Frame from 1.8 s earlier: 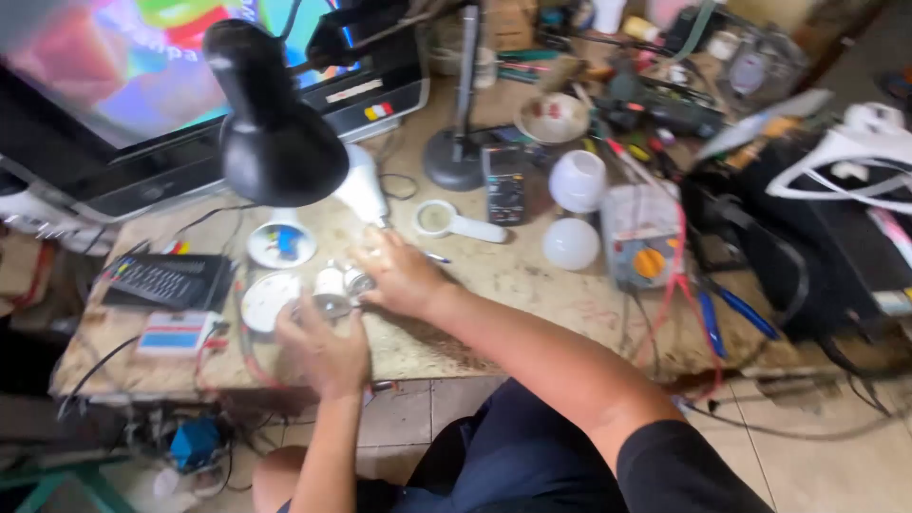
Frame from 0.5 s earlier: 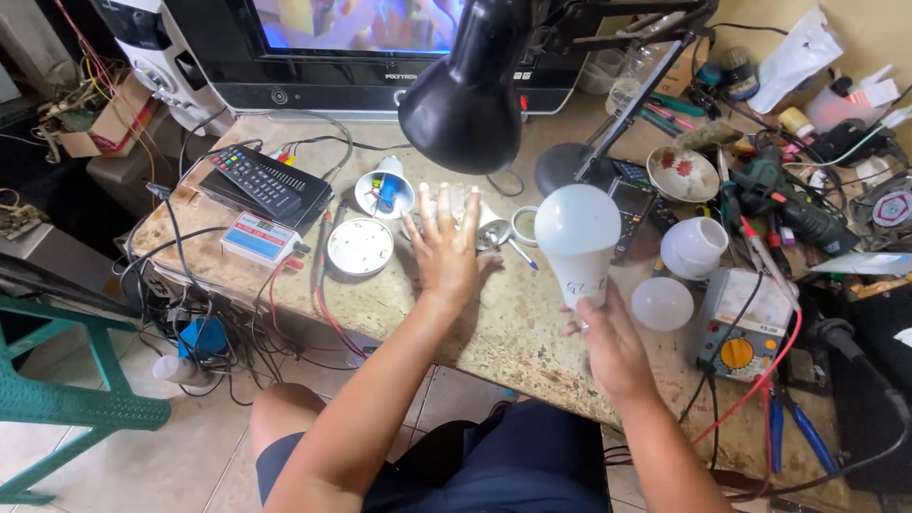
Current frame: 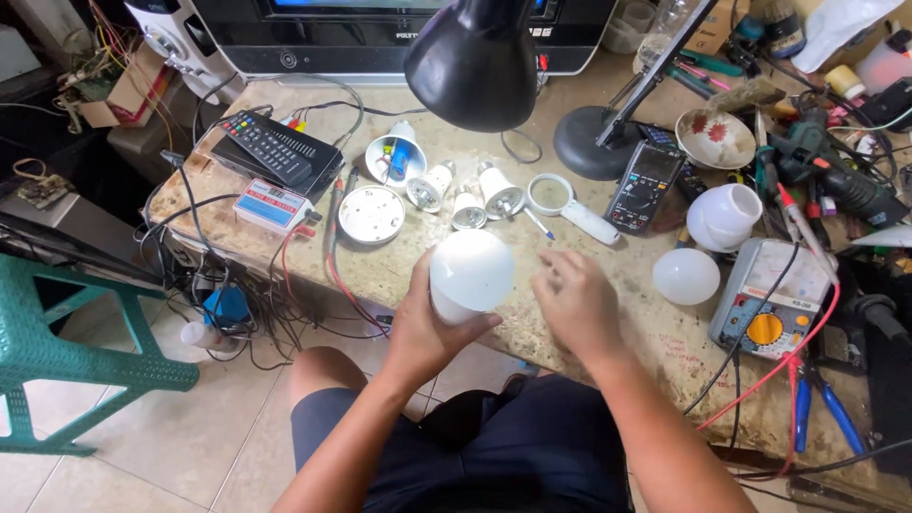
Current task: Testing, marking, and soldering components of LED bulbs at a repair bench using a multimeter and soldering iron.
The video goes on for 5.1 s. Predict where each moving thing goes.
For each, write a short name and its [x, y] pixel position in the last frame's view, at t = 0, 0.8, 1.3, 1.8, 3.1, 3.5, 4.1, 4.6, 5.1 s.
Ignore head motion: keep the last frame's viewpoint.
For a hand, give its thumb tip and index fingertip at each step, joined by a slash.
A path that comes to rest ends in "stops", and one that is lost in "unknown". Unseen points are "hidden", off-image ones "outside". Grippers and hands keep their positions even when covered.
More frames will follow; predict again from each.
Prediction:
large white LED bulb body: [459, 301] [447, 265] [446, 263] [465, 261] stops
large frosted bulb dome: [473, 268] [484, 248] [483, 244] [502, 246] [502, 241] stops
white pen-like tool with blue end: [537, 222] [604, 270] [627, 278] [572, 268] [529, 257] [522, 264] [511, 281] [521, 271] [517, 276]
left hand: [501, 317]/[438, 242] [451, 290]/[447, 235] [458, 289]/[445, 236] [478, 291]/[465, 229] [487, 299]/[467, 224] [479, 299]/[467, 225] [485, 297]/[458, 223] [493, 293]/[469, 227] [495, 291]/[469, 227]
right hand: [538, 273]/[536, 259] [612, 265]/[614, 254] [598, 290]/[598, 275] [523, 259]/[526, 244] [493, 257]/[488, 254] [482, 259]/[480, 256] [475, 267]/[475, 260] [487, 263]/[488, 256] [484, 268]/[484, 259]

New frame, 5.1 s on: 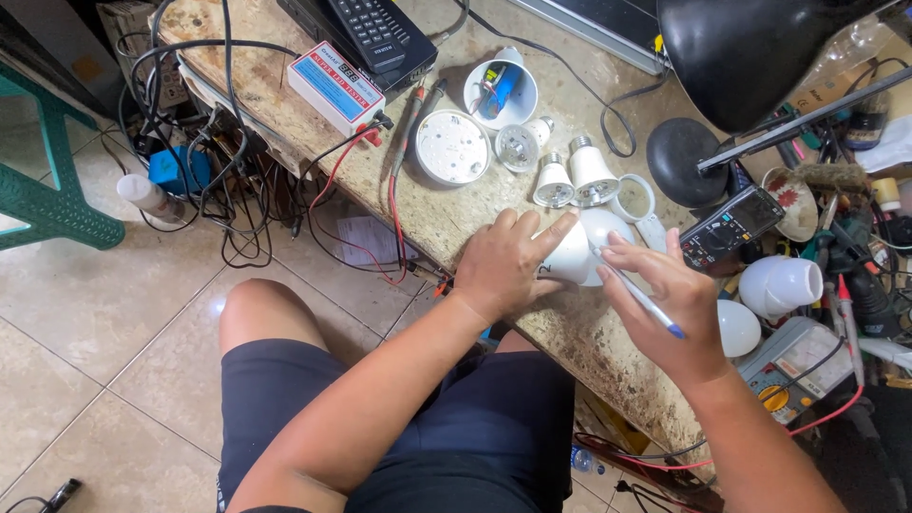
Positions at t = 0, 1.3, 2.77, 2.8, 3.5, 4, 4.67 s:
white pen-like tool with blue end: [641, 298] [628, 313] [646, 316] [647, 316] [650, 317] [644, 311] [640, 314]

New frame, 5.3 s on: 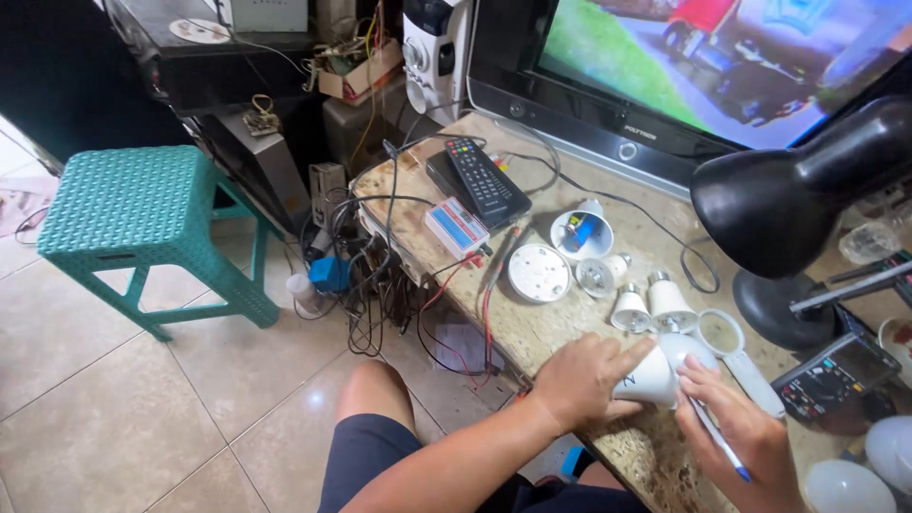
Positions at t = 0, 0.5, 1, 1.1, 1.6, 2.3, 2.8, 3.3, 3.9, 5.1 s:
white pen-like tool with blue end: [717, 435] [695, 401] [708, 410] [712, 413] [736, 429] [726, 427] [726, 423] [736, 425] [719, 431] [722, 434]
left hand: [639, 412]/[652, 338] [642, 414]/[653, 342] [645, 410]/[660, 339] [642, 402]/[662, 337] [648, 406]/[654, 335] [652, 398]/[653, 330] [653, 399]/[662, 332] [651, 401]/[662, 335] [648, 400]/[666, 333] [657, 401]/[661, 331]
right hand: [676, 403]/[676, 386] [677, 399]/[676, 374] [682, 361]/[674, 340] [691, 346]/[677, 323] [696, 402]/[691, 384] [681, 389]/[683, 380] [683, 380]/[684, 370] [686, 386]/[686, 377] [677, 386]/[678, 376] [677, 390]/[679, 379]

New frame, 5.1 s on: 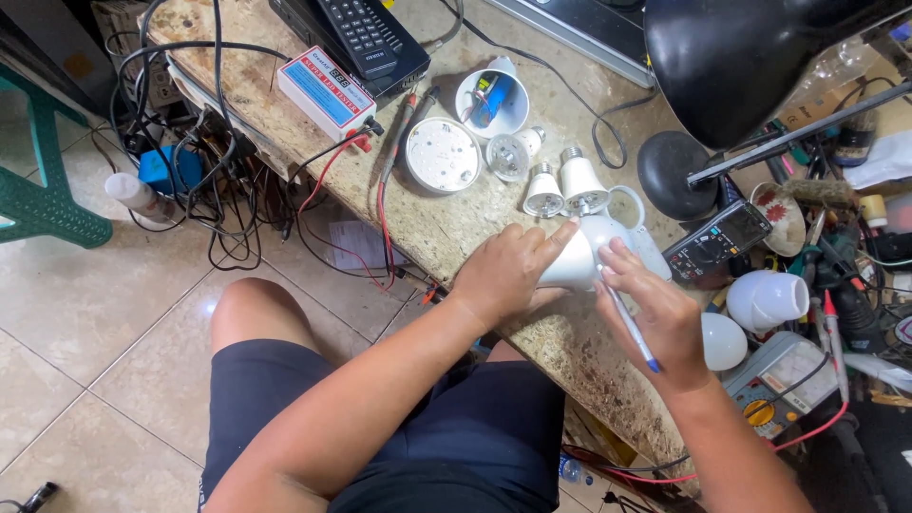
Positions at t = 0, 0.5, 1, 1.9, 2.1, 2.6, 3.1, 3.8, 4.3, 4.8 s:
large frosted bulb dome: [606, 242] [606, 245] [604, 243] [608, 245] [606, 243] [606, 243] [607, 244] [614, 260] [610, 252] [607, 245]
white pen-like tool with blue end: [630, 325] [645, 328] [630, 331] [648, 316] [643, 314] [655, 318] [654, 324] [671, 341] [662, 332] [655, 329]
left hand: [565, 293]/[573, 222] [563, 295]/[574, 222] [566, 292]/[573, 220] [569, 295]/[574, 226] [572, 292]/[574, 225] [573, 292]/[572, 222] [572, 292]/[572, 222] [576, 309]/[578, 236] [566, 298]/[579, 228] [571, 290]/[570, 218]
right hand: [590, 286]/[592, 275] [599, 292]/[601, 283] [594, 290]/[594, 279] [601, 286]/[602, 274] [600, 282]/[598, 271] [603, 286]/[603, 276] [604, 291]/[604, 278] [610, 305]/[609, 288] [607, 298]/[604, 285] [605, 293]/[604, 281]

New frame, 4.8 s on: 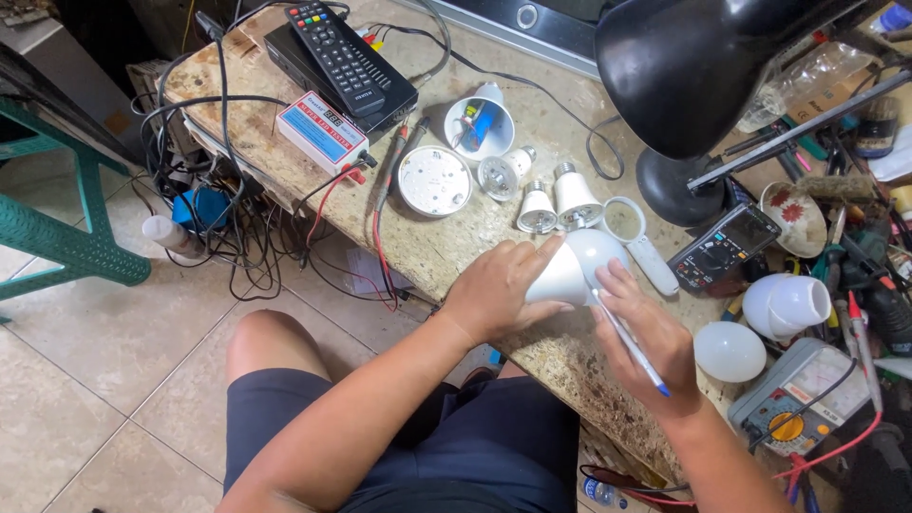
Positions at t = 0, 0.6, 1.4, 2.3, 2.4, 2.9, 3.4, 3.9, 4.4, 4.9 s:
large white LED bulb body: [557, 278] [551, 278] [523, 298] [528, 281] [525, 280] [522, 278] [503, 267] [506, 272] stops
large frosted bulb dome: [598, 259] [599, 266] [572, 299] [594, 302] [612, 294] [646, 315] [658, 325] outside [789, 311] [721, 349]
white pen-like tool with blue end: [631, 345] [668, 376] [717, 392] stops
left hand: [566, 306]/[560, 235] [567, 310]/[553, 232] [530, 332]/[548, 250] [534, 323]/[544, 240] [534, 322]/[536, 236] [534, 317]/[516, 231] [523, 311]/[490, 222] [526, 316]/[490, 225] stops
right hand: [594, 309]/[591, 297] [658, 348]/[654, 319] [532, 334]/[572, 250] [566, 328]/[594, 254] [601, 314]/[618, 249] [719, 325]/[634, 270] [669, 345]/[666, 279] outside [762, 337]/[816, 277] [706, 334]/[710, 300]

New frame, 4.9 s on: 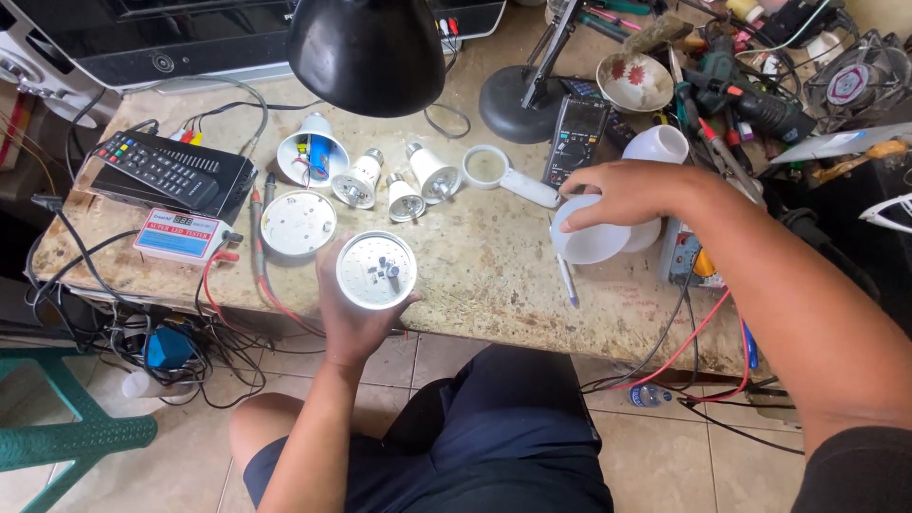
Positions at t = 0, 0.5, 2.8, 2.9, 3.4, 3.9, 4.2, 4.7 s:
large white LED bulb body: [376, 271] [381, 271] [412, 266] [412, 266] [412, 266] [412, 266] [412, 266] [417, 250]
large frosted bulb dome: [590, 229] [578, 213] stops
gray test probe with black lead: hidden hidden hidden hidden [406, 402] [354, 377] [377, 351] [350, 312]
red-tipped test probe with red lead: [722, 154] [722, 154] hidden hidden [449, 409] [523, 264] [466, 250] [461, 221]
left hand: [420, 296]/[346, 238] [421, 297]/[353, 241] [218, 438]/[245, 421] [192, 452]/[223, 422] [391, 383]/[357, 353] [383, 333]/[364, 310] [405, 319]/[393, 306] [377, 273]/[362, 260]
right hand: [563, 225]/[569, 192] [562, 239]/[573, 219] unknown

